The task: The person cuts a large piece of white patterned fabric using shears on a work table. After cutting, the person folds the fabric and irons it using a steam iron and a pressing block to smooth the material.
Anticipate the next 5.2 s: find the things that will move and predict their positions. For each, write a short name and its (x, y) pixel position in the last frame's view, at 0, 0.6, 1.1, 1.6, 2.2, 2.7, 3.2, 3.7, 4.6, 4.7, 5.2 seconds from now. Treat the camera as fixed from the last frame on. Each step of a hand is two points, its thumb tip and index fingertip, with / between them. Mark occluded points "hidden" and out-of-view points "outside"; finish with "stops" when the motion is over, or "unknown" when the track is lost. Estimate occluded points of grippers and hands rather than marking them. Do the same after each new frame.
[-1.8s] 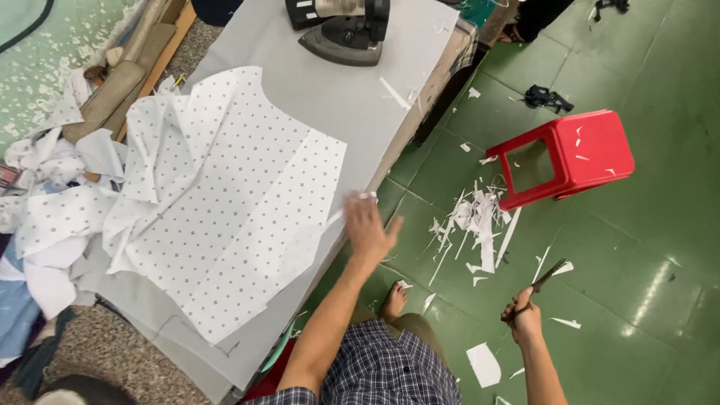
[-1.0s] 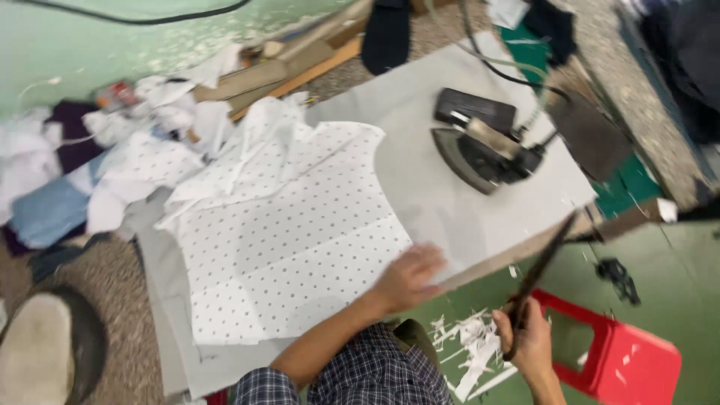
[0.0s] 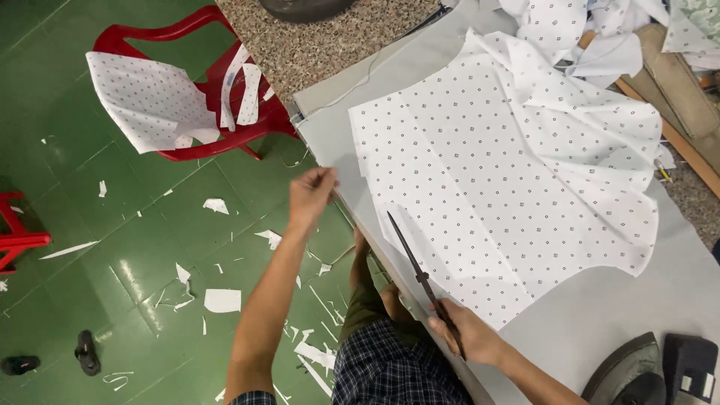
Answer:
large dark tailor's shears: (422, 277) (424, 312) (370, 289) (385, 296) (407, 267) (403, 267) (402, 266) (393, 240) (386, 214) (385, 213) (384, 206)
left hand: (333, 170)/(337, 175) (365, 218)/(369, 219) (368, 221)/(370, 223) (367, 223)/(369, 224) (380, 212)/(383, 218) (382, 214)/(384, 218) (382, 213)/(383, 219) (381, 217)/(382, 220) stops
right hand: (429, 320)/(427, 319) (435, 354)/(423, 342) (358, 322)/(350, 321) (377, 328)/(367, 339) (417, 302)/(406, 306) (409, 302)/(401, 303) (406, 303)/(403, 308) (398, 272)/(391, 278) (393, 236)/(389, 260) (392, 236)/(390, 260) (394, 225)/(390, 255)

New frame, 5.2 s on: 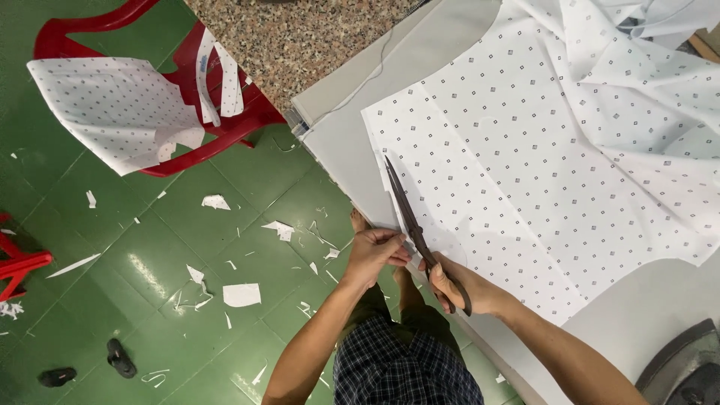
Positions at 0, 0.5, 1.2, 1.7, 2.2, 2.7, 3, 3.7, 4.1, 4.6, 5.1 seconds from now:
large dark tailor's shears: (415, 232) (408, 213) (401, 198) (399, 192) (399, 192) (394, 182) (452, 181) (503, 216) (425, 272) (414, 235) (415, 228)
thin white fabric strip: (395, 202) (391, 194) (387, 186) (387, 184) (387, 184) (387, 186) (281, 144) hidden hidden hidden hidden
left hand: (405, 237)/(406, 239) (405, 236)/(405, 237) (404, 236)/(405, 238) (405, 237)/(405, 239) (405, 237)/(406, 238) (403, 237)/(404, 238) (218, 207)/(200, 204) (326, 136)/(296, 114) (354, 157)/(330, 126) stops
right hand: (432, 257)/(428, 285) (417, 242)/(419, 266) (411, 225)/(411, 249) (411, 217)/(409, 241) (409, 218)/(408, 241) (401, 211)/(402, 233) (461, 223)/(446, 231) (481, 254)/(495, 256) (444, 313)/(427, 318) (429, 272)/(416, 276) (433, 265)/(420, 275)

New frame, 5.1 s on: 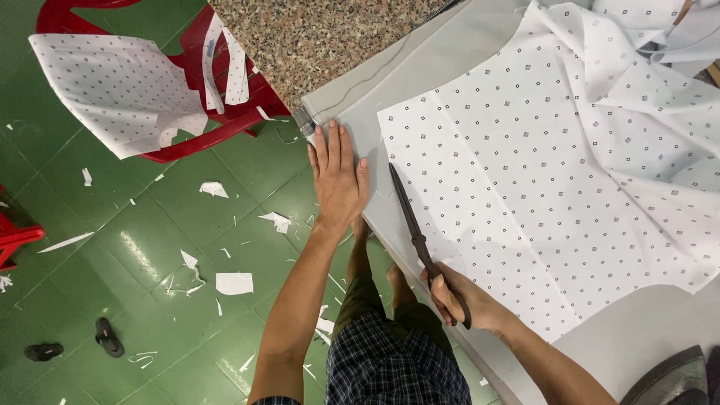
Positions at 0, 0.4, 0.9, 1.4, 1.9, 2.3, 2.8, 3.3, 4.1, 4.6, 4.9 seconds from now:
large dark tailor's shears: (419, 240) (411, 212) (507, 221) (571, 269) (389, 296) (325, 264) (332, 248) (330, 247) (342, 238) (345, 219) (355, 214)
left hand: (362, 159)/(342, 127) (365, 158)/(344, 127) (366, 163)/(344, 130) (476, 291)/(496, 252) (399, 196)/(442, 186) (443, 183)/(490, 176) (449, 193)/(492, 185) stops
right hand: (435, 280)/(419, 287) (423, 241)/(418, 264) (520, 260)/(484, 264) (556, 294)/(520, 283) (349, 316)/(343, 299) (285, 282)/(285, 262) (295, 258)/(289, 243) (294, 251)/(279, 250) (308, 241)/(299, 234) (315, 208)/(299, 200) (331, 200)/(309, 189)

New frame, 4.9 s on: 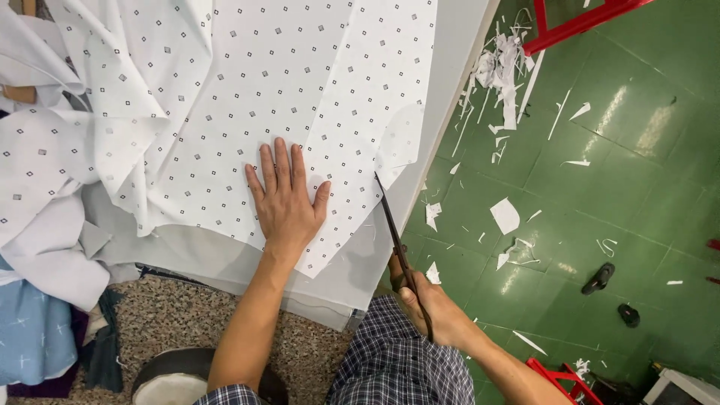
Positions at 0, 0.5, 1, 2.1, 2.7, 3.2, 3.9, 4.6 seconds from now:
large dark tailor's shears: (399, 250) (394, 237) (369, 239) (356, 227) (457, 245) (525, 116) (510, 103) (500, 100)
left hand: (328, 180)/(295, 144) (326, 183)/(286, 147) (322, 188)/(279, 149) (320, 192)/(278, 152) (332, 188)/(290, 149) (369, 177)/(335, 153) (443, 142)/(404, 140) (442, 141)/(404, 139)
right hand: (401, 292)/(401, 299) (394, 279)/(395, 283) (358, 276)/(356, 288) (337, 261)/(336, 275) (473, 294)/(452, 285) (556, 152)/(533, 157) (559, 114)/(551, 122) (550, 115)/(554, 114)

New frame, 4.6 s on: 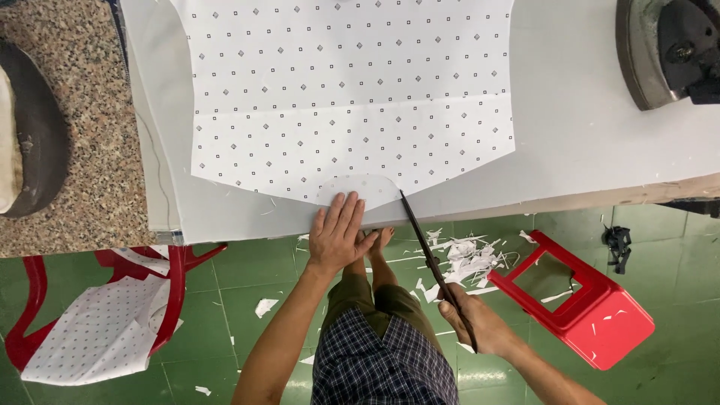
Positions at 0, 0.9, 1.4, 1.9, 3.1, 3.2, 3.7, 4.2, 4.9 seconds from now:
large dark tailor's shears: (432, 262) (435, 249) (454, 250) (492, 196) (449, 208) (442, 207) (442, 198) (448, 180) (432, 164)
left hand: (377, 233)/(363, 200) (403, 238)/(384, 204) (403, 239)/(384, 202) (407, 198)/(384, 196) (395, 192)/(387, 191) (396, 193)/(386, 193) (396, 192)/(387, 192) (391, 190)/(386, 192) (405, 193)/(373, 187)
right hand: (438, 306)/(442, 312) (451, 294)/(446, 294) (475, 298)/(476, 294) (531, 223)/(522, 231) (498, 226)/(482, 238) (491, 225)/(474, 240) (483, 219)/(476, 228) (495, 197)/(498, 203) (479, 174)/(478, 176)

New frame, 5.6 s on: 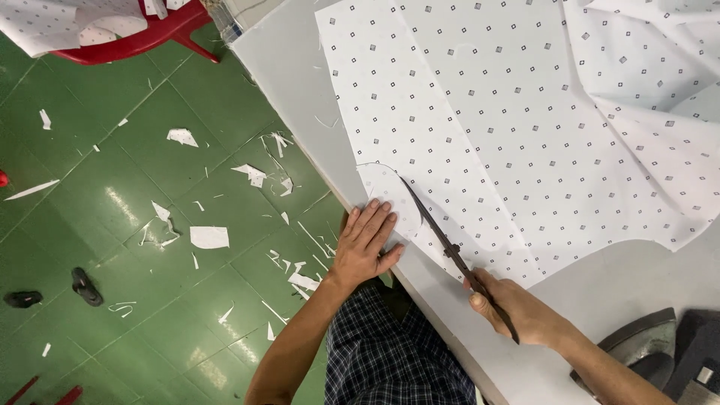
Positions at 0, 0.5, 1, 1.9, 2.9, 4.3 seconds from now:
large dark tailor's shears: (452, 251) (534, 236) (699, 319) outside stops
large white patterned shirt fabric: (529, 121) (529, 121) (529, 121) (524, 123) (615, 249) (683, 152)
rounded white fabric offcut: (390, 196) (212, 168) (190, 173) stops
left hand: (405, 244)/(396, 215) (279, 183)/(254, 162) (393, 213)/(395, 197) (452, 290)/(476, 257) outside (400, 130)/(397, 136)
right hand: (471, 296)/(465, 297) (528, 297)/(509, 274) (619, 296)/(601, 318) (515, 264)/(508, 274) (491, 370)/(551, 319) (620, 380)/(625, 365)

